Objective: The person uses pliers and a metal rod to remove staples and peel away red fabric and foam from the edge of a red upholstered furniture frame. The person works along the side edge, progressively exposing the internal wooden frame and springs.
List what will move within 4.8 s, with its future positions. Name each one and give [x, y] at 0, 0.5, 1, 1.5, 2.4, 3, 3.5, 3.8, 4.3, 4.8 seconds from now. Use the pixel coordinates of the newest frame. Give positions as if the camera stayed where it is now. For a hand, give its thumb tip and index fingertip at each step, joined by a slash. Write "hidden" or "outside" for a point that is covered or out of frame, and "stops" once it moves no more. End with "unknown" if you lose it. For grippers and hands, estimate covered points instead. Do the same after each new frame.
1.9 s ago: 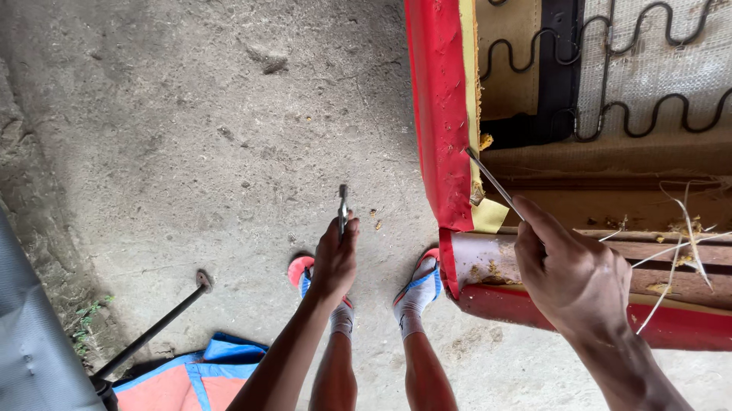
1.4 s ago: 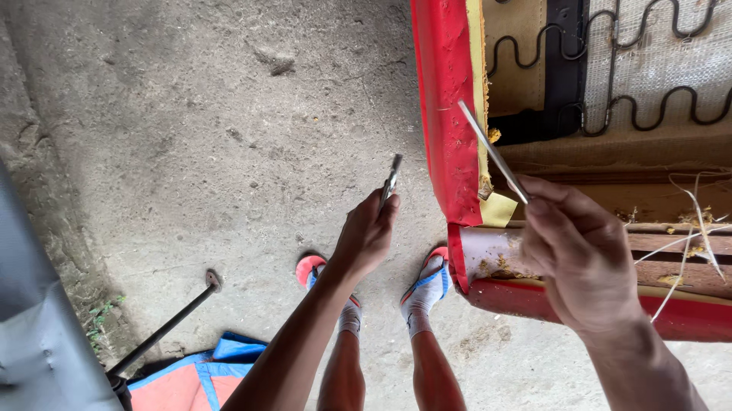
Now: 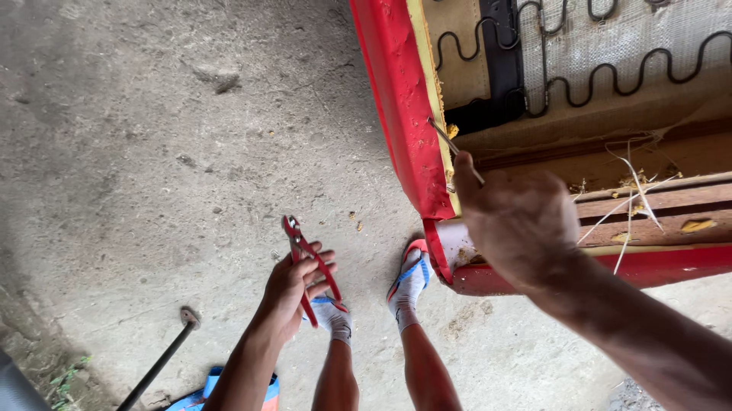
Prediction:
red-handled pliers: [307, 260] [295, 300] [305, 303] [366, 191] [359, 143] [356, 145] [340, 229] [330, 274] [316, 284] [282, 279]
metal rod (screwdriver): [461, 158] [456, 153] [447, 151] [442, 168] [463, 208] [463, 213] [465, 139] [462, 121] [458, 120] [450, 117]
left hand: [313, 258]/[320, 247] [303, 300]/[310, 287] [316, 305]/[312, 288] [362, 220]/[364, 199] [350, 156]/[345, 133] [352, 156]/[353, 149] [360, 214]/[354, 213] [338, 265]/[342, 261] [322, 275]/[327, 269] [291, 275]/[297, 274]
right hand: [475, 178]/[462, 159] [476, 176]/[467, 156] [461, 174]/[458, 154] [456, 187]/[446, 167] [482, 237]/[470, 213] [486, 247]/[476, 220] [489, 165]/[480, 145] [484, 152]/[474, 127] [478, 150]/[464, 121] [467, 140]/[457, 121]

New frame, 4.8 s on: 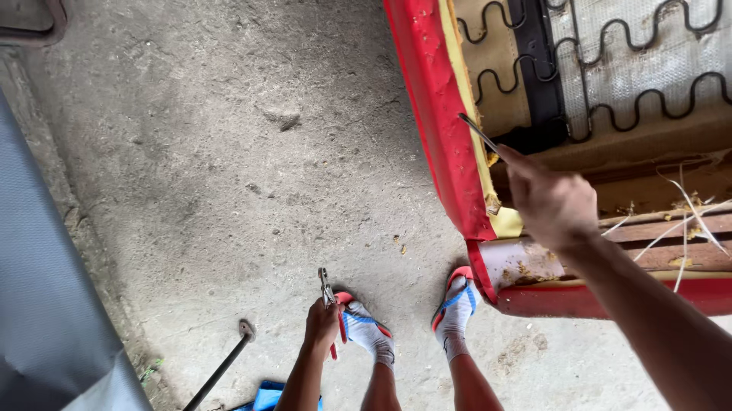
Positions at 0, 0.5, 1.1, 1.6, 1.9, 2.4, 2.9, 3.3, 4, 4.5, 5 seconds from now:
red-handled pliers: [328, 300] [351, 284] [383, 125] [377, 137] [369, 141] [372, 144] [389, 176] [391, 206] [414, 177] [391, 151] [389, 154]
metal rod (screwdriver): [492, 145] [469, 141] [531, 184] [541, 222] [544, 229] [552, 223] [510, 195] [476, 203] [499, 213] [501, 247] [495, 251]
left hand: [336, 297]/[342, 296] [362, 272]/[365, 282] [381, 153]/[375, 151] [357, 164]/[353, 145] [363, 138]/[353, 157] [386, 143]/[371, 155] [388, 164]/[407, 164] [385, 196]/[414, 185] [415, 191]/[416, 201] [381, 179]/[376, 182] [395, 166]/[371, 150]
right hand: [510, 166]/[500, 148] [483, 157]/[476, 146] [566, 211]/[533, 185] [578, 253]/[547, 227] [581, 260]/[550, 232] [589, 258]/[561, 231] [537, 239]/[525, 207] [475, 239]/[476, 248] [519, 245]/[509, 246] [524, 273]/[514, 270] [517, 280]/[507, 272]

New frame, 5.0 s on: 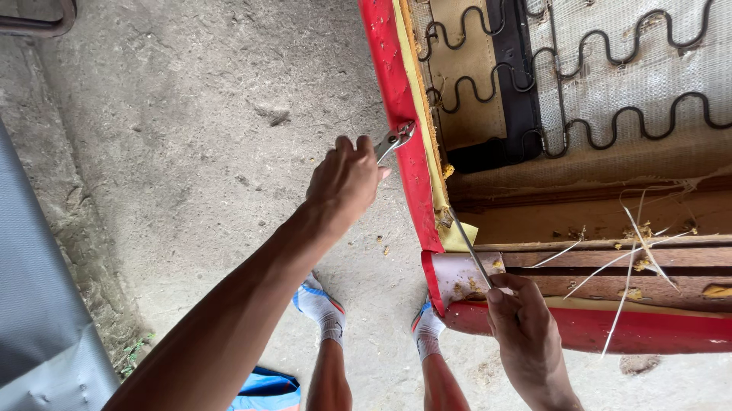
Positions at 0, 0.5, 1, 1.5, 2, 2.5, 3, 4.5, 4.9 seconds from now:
red-handled pliers: [377, 154] [396, 162] [317, 248] [286, 272] [287, 273] [376, 190] [383, 140] [361, 143] [386, 154]
metal rod (screwdriver): [477, 260] [483, 174] [470, 134] [476, 148] [472, 158] [464, 167] [477, 241] [468, 255] [476, 196]
left hand: [383, 167]/[361, 149] [408, 169]/[400, 170] [323, 240]/[333, 235] [288, 262]/[301, 261] [293, 266]/[306, 266] [377, 202]/[378, 199] [381, 159]/[375, 150] [370, 157]/[360, 158] [401, 169]/[394, 171]
right hand: [494, 292]/[488, 282] [502, 207]/[494, 197] [488, 168]/[478, 138] [492, 178]/[482, 153] [492, 189]/[482, 160] [481, 194]/[478, 170] [494, 271]/[487, 246] [489, 286]/[480, 262] [496, 225]/[488, 203]

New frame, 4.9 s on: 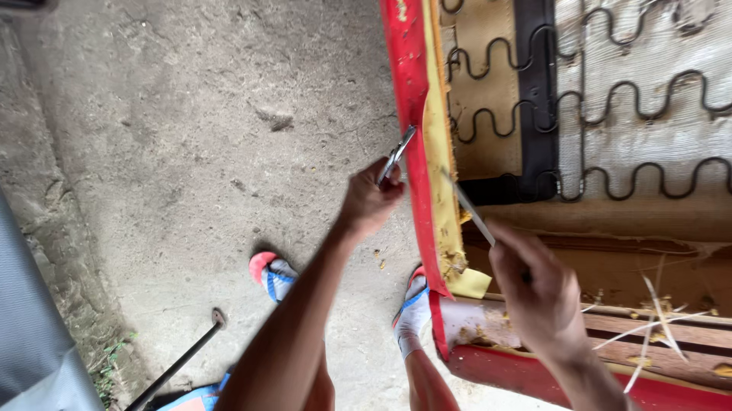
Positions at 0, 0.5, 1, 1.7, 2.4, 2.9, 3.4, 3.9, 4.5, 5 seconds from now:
red-handled pliers: [389, 166] [301, 237] [299, 257] [313, 240] [372, 134] [383, 118] [382, 134] [350, 156] [305, 221] [289, 256]
metal rod (screwdriver): [479, 223] [480, 143] [484, 151] [472, 164] [461, 274] [460, 284] [458, 287] [478, 226] [486, 117] [485, 137]
left hand: [403, 182]/[396, 184] [306, 228]/[318, 221] [305, 248]/[318, 241] [322, 242]/[331, 232] [374, 145]/[364, 155] [370, 130]/[355, 139] [391, 137]/[377, 133] [361, 154]/[370, 162] [298, 206]/[317, 205] [285, 240]/[304, 241]
right hand: [498, 254]/[491, 230] [500, 171]/[489, 155] [501, 195]/[498, 150] [491, 192]/[478, 169] [480, 312]/[475, 277] [477, 320]/[473, 288] [474, 326]/[470, 294] [495, 267]/[494, 235] [504, 153]/[493, 134] [491, 185]/[493, 144]

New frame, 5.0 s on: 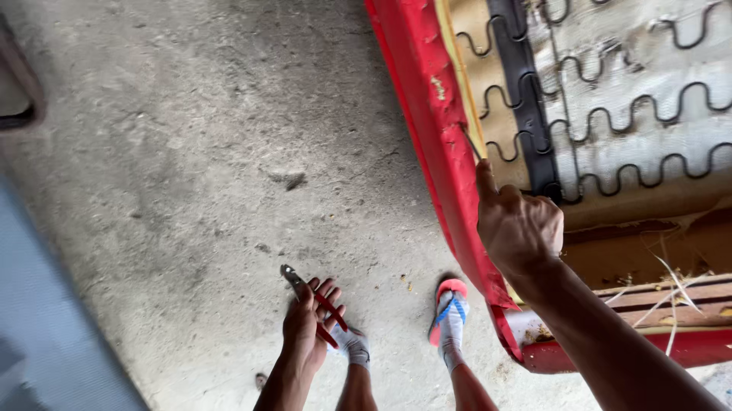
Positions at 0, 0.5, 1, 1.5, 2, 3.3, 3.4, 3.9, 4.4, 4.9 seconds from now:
red-handled pliers: [309, 300] [309, 298] [374, 159] [369, 138] [369, 144] [338, 332] [331, 331] [318, 317] [381, 192] [372, 159]
metal rod (screwdriver): [479, 158] [474, 149] [464, 164] [495, 249] [488, 261] [469, 129] [469, 132] [473, 148] [467, 196] [473, 251]
left hand: [304, 287]/[318, 281] [313, 281]/[318, 280] [380, 165]/[372, 173] [356, 142]/[355, 131] [370, 157]/[364, 150] [341, 320]/[346, 312] [335, 318]/[339, 309] [322, 303]/[327, 296] [394, 195]/[395, 200] [383, 162]/[386, 173]
right hand: [495, 197]/[487, 162] [487, 169]/[484, 153] [483, 181]/[464, 180] [522, 277]/[502, 255] [515, 288]/[495, 268] [485, 178]/[475, 132] [487, 175]/[475, 134] [484, 171]/[476, 153] [483, 219]/[471, 199] [494, 274]/[481, 248]

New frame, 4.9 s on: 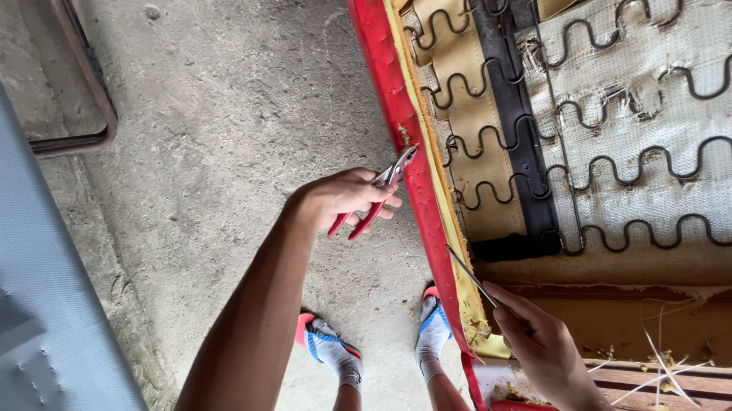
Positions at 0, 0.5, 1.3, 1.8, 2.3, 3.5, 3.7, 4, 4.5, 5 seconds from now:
red-handled pliers: [380, 185] [376, 179] [387, 181] [335, 258] [304, 288] [386, 145] [374, 146] [374, 152] [382, 177] [293, 253]
metal rod (screwdriver): [480, 287] [480, 296] [480, 216] [470, 152] [480, 172] [469, 250] [470, 265] [472, 275] [468, 217] [463, 145]
left hand: [389, 189]/[393, 199] [385, 166]/[395, 193] [397, 179]/[397, 179] [327, 247]/[342, 242] [298, 272]/[313, 273] [377, 153]/[376, 145] [370, 142]/[365, 132] [369, 158]/[363, 153] [400, 182]/[393, 187] [305, 251]/[311, 243]
right hand: [498, 315]/[491, 284] [498, 325]/[489, 296] [499, 243]/[488, 218] [486, 184]/[479, 157] [482, 215]/[487, 183] [485, 279]/[471, 258] [486, 296]/[474, 274] [486, 302]/[474, 279] [479, 249]/[475, 222] [473, 179]/[469, 150]

